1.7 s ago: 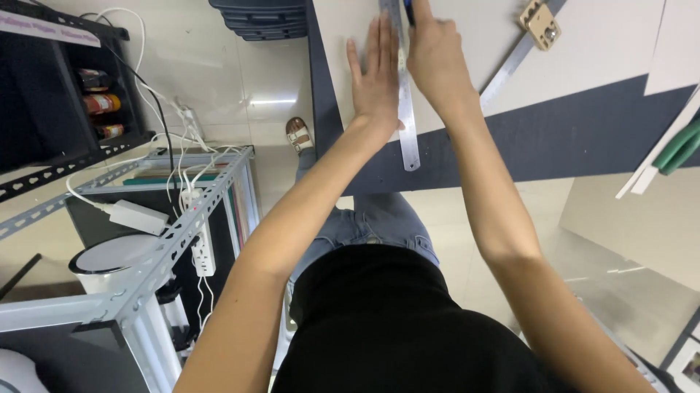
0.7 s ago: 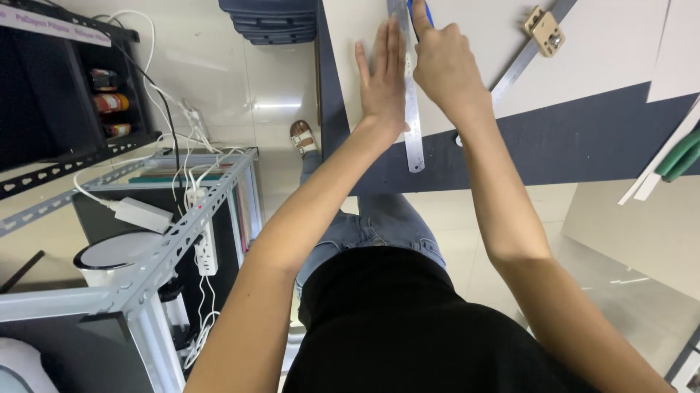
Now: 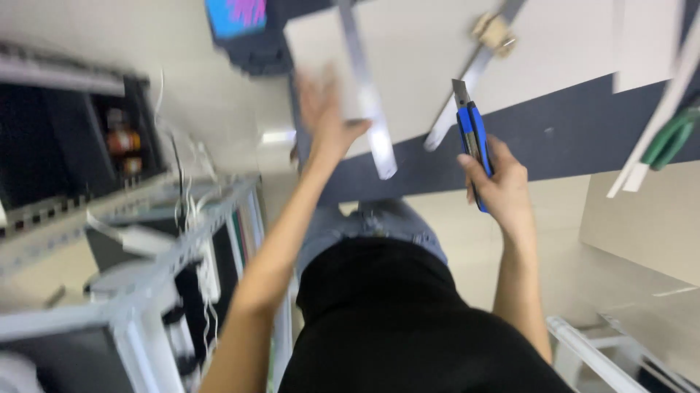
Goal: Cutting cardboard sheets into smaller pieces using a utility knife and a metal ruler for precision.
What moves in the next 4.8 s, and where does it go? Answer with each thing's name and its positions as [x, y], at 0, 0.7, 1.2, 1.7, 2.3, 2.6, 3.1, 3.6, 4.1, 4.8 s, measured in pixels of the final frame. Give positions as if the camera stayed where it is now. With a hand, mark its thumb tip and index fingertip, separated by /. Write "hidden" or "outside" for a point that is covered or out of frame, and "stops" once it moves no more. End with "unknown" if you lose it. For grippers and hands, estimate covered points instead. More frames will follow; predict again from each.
blue utility knife: [472, 142] [689, 30] [677, 68] [691, 94] outside outside outside [569, 18] [632, 6] [641, 40]
plain steel ruler: [365, 87] [365, 87] [365, 87] [365, 87] [369, 75] [357, 76] [350, 74] [334, 169] stops
steel ruler with wooden stop: [483, 55] [483, 55] [483, 55] [483, 55] [483, 55] [483, 55] [483, 55] [484, 49] [403, 81] [320, 122]
small cardboard rectangle: [323, 66] [321, 88] [459, 27] [657, 48] outside hidden hidden hidden hidden hidden
small cardboard rectangle: [647, 42] [654, 16] [693, 13] outside outside outside outside outside stops
left hand: [366, 126]/[332, 67] [330, 96]/[302, 90] [442, 63]/[415, 36] [468, 82]/[467, 50] [391, 84]/[370, 62] [395, 90]/[355, 72] [393, 77]/[345, 75] [484, 54]/[455, 32] [402, 91]/[396, 80] [313, 114]/[315, 113]
right hand: [458, 163]/[472, 157] [637, 60]/[683, 49] [628, 84]/[649, 77] [652, 99]/[668, 96] outside outside [668, 12]/[681, 3] [539, 40]/[548, 31] [585, 28]/[617, 30] [605, 53]/[624, 48]

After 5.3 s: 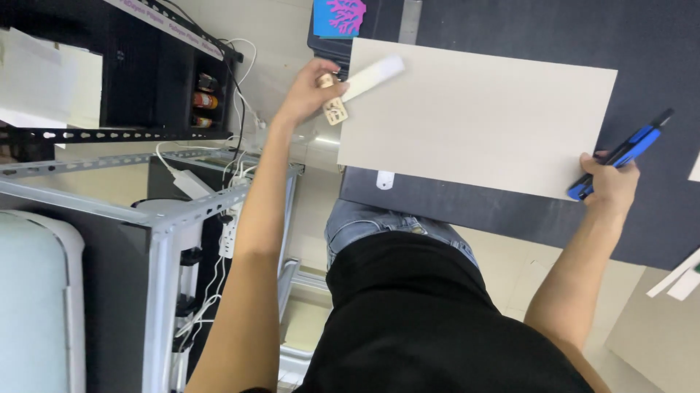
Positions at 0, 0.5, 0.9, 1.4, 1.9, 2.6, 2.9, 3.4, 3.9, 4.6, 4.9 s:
blue utility knife: [623, 154] [519, 118] [489, 105] [415, 85] [428, 114] [415, 144] [400, 161] [464, 209] [575, 175] [476, 107] [453, 104]
steel ruler with wooden stop: [331, 96] [331, 63] [339, 50] [336, 48] [341, 46] [321, 115] [321, 116] [320, 130] [311, 133] [306, 69] [310, 58]
large cardboard sheet: [474, 118] [467, 116] [471, 116] [471, 112] [471, 117] [466, 121] [466, 125] [461, 129] [515, 144] [440, 106] [446, 107]
left hand: [345, 85]/[335, 68] [366, 61]/[360, 22] [373, 51]/[372, 14] [375, 50]/[364, 38] [379, 55]/[368, 40] [360, 120]/[353, 88] [361, 119]/[349, 89] [363, 132]/[361, 104] [338, 136]/[345, 117] [335, 65]/[333, 22] [342, 56]/[339, 15]
right hand: [587, 155]/[605, 153] [489, 121]/[509, 117] [456, 123]/[489, 121] [420, 113]/[430, 73] [425, 114]/[442, 85] [413, 147]/[436, 123] [393, 180]/[404, 149] [446, 192]/[453, 197] [550, 169]/[570, 159] [460, 111]/[470, 101] [447, 117]/[460, 89]

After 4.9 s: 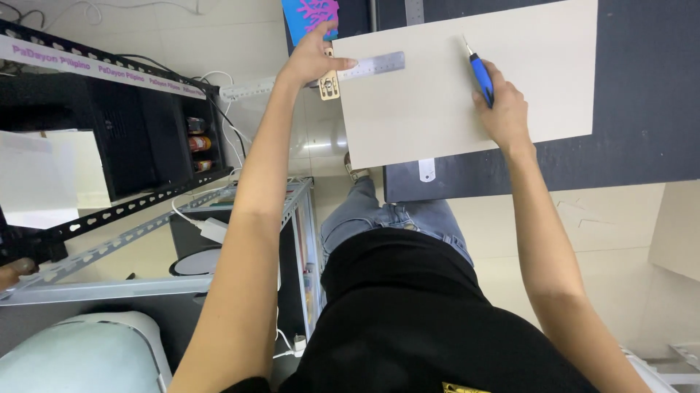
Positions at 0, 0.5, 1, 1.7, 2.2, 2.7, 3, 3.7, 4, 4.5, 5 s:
blue utility knife: [481, 81] [422, 90] [461, 111] [439, 153] [433, 181] [434, 156] [430, 153] [444, 133] [527, 141] outside [630, 121]
plain steel ruler: [427, 169] [427, 169] [427, 169] [427, 169] [427, 169] [427, 169] [427, 169] [426, 139] [452, 125] [589, 185] [580, 53]
steel ruler with wooden stop: [315, 76] [322, 84] [324, 77] [334, 151] [334, 155] [336, 147] [334, 146] [278, 114] [268, 123] [335, 146] [449, 120]
large cardboard sheet: [468, 85] [475, 82] [481, 84] [477, 81] [482, 96] [477, 85] [475, 85] [427, 63] [371, 36] [457, 58] [493, 69]
left hand: [354, 66]/[338, 25] [364, 69]/[345, 46] [366, 63]/[344, 37] [377, 140]/[358, 109] [379, 149]/[359, 127] [377, 136]/[369, 114] [378, 136]/[368, 118] [331, 98]/[321, 77] [314, 103]/[299, 83] [381, 125]/[373, 102] [474, 89]/[451, 82]
right hand: [479, 95]/[485, 63] [434, 117]/[426, 72] [453, 110]/[473, 74] [440, 170]/[448, 137] [441, 203]/[442, 166] [436, 177]/[441, 142] [442, 189]/[435, 149] [415, 157]/[452, 152] [481, 166]/[515, 157] [662, 227]/[694, 231] [593, 119]/[617, 117]

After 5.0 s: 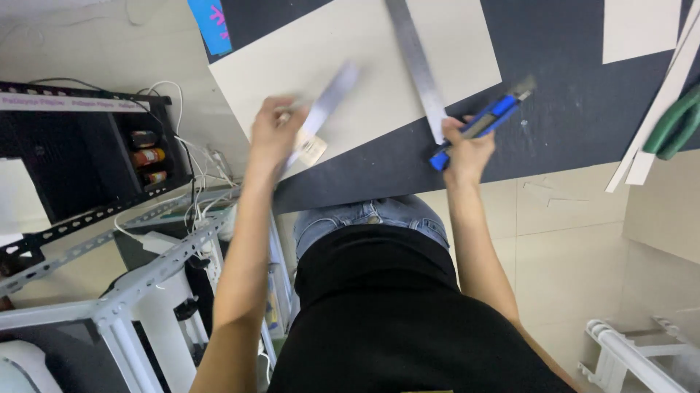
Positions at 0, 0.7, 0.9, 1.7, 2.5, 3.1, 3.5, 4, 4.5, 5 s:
blue utility knife: [481, 123] [449, 117] [447, 121] [445, 114] [447, 54] [422, 55] [427, 4] [427, 100] [393, 3] [435, 132]
plain steel ruler: [417, 60] [415, 76] [414, 74] [417, 61] [417, 65] [415, 66] [412, 65] [407, 66] stops
steel ruler with wooden stop: [304, 135] [333, 108] stops
left hand: [305, 108]/[291, 100] [412, 93]/[396, 30] [413, 103]/[392, 31] [421, 107]/[395, 25] [418, 109]/[395, 26] [398, 96]/[396, 21] [416, 109]/[396, 19] [383, 77]/[396, 19] [388, 76]/[396, 20] [381, 72]/[396, 19]
right hand: [447, 124]/[472, 119] [455, 143]/[460, 108] [454, 148]/[458, 114] [466, 153]/[453, 109] [458, 81]/[454, 32] [451, 90]/[425, 46] [439, 24]/outside [447, 130]/[429, 91] [407, 21]/outside [451, 154]/[437, 119]

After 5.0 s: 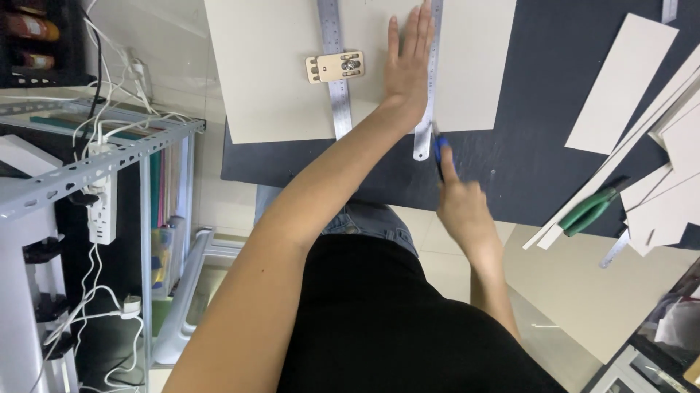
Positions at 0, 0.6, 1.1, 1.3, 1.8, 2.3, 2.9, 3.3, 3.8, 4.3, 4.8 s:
blue utility knife: [440, 153] outside [493, 93] [513, 67] [557, 109] [482, 201] [455, 202] [413, 142] [453, 126] [306, 138] [299, 149]
plain steel ruler: [430, 72] [427, 60] [431, 55] [434, 50] [445, 55] [466, 63] [468, 68] [385, 40] [286, 63] [285, 78] [284, 83]
steel ruler with wooden stop: [338, 83] [338, 83] [338, 83] [338, 83] [338, 83] [338, 83] [338, 83] [332, 86] [422, 85] [465, 100] [465, 100]
small cardboard rectangle: hidden hidden hidden [478, 53] [526, 83] [514, 107] stops
left hand: [396, 63]/[434, 16] [399, 78]/[433, 19] [431, 112]/[430, 14] [442, 90]/[437, 31] [428, 93]/[427, 72] [439, 96]/[440, 78] [434, 102]/[439, 72] [378, 45]/[382, 40] [294, 89]/[279, 89] [289, 111]/[275, 25] [285, 126]/[268, 20]
right hand: [448, 181]/[446, 141] [453, 37]/outside [481, 118]/[497, 113] [461, 98]/[513, 101] [503, 123]/[537, 128] [446, 181]/[460, 190] [425, 192]/[435, 198] [360, 154]/[386, 145] [407, 140]/[436, 143] [309, 167]/[320, 131] [301, 180]/[311, 147]

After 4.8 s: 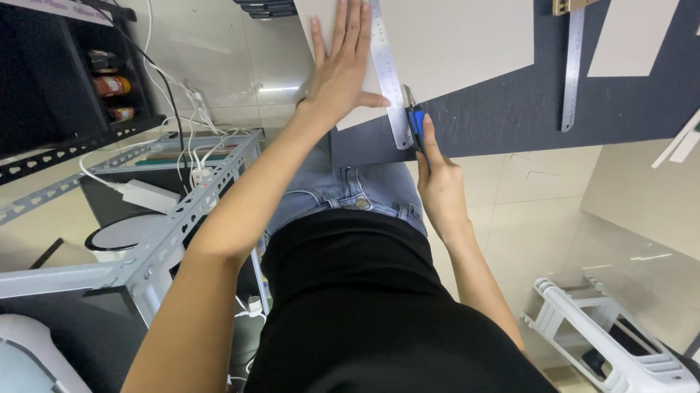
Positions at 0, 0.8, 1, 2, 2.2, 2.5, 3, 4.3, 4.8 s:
blue utility knife: [416, 126] [415, 115] [415, 116] outside [397, 50] [425, 68] [383, 25] [422, 141] [699, 15]
plain steel ruler: [386, 66] [395, 51] [398, 52] [390, 56] [387, 61] [383, 60] [382, 65] [374, 54] [390, 22]
small cardboard rectangle: [632, 33] [632, 33] [632, 33] [632, 33] [632, 33] [632, 33] [632, 33] [632, 33] outside
left hand: [390, 108]/[365, 6] [396, 108]/[373, 0] [396, 109]/outside [383, 102]/outside [387, 104]/[375, 2] [388, 104]/outside [386, 102]/[375, 4] [389, 101]/outside [332, 71]/[300, 40]
right hand: [420, 156]/[430, 120] [435, 165]/[426, 116] [437, 167]/[426, 116] outside [413, 86]/[400, 42] [431, 86]/[431, 48] [407, 73]/[384, 22] [436, 170]/[433, 124] [614, 56]/[661, 60]

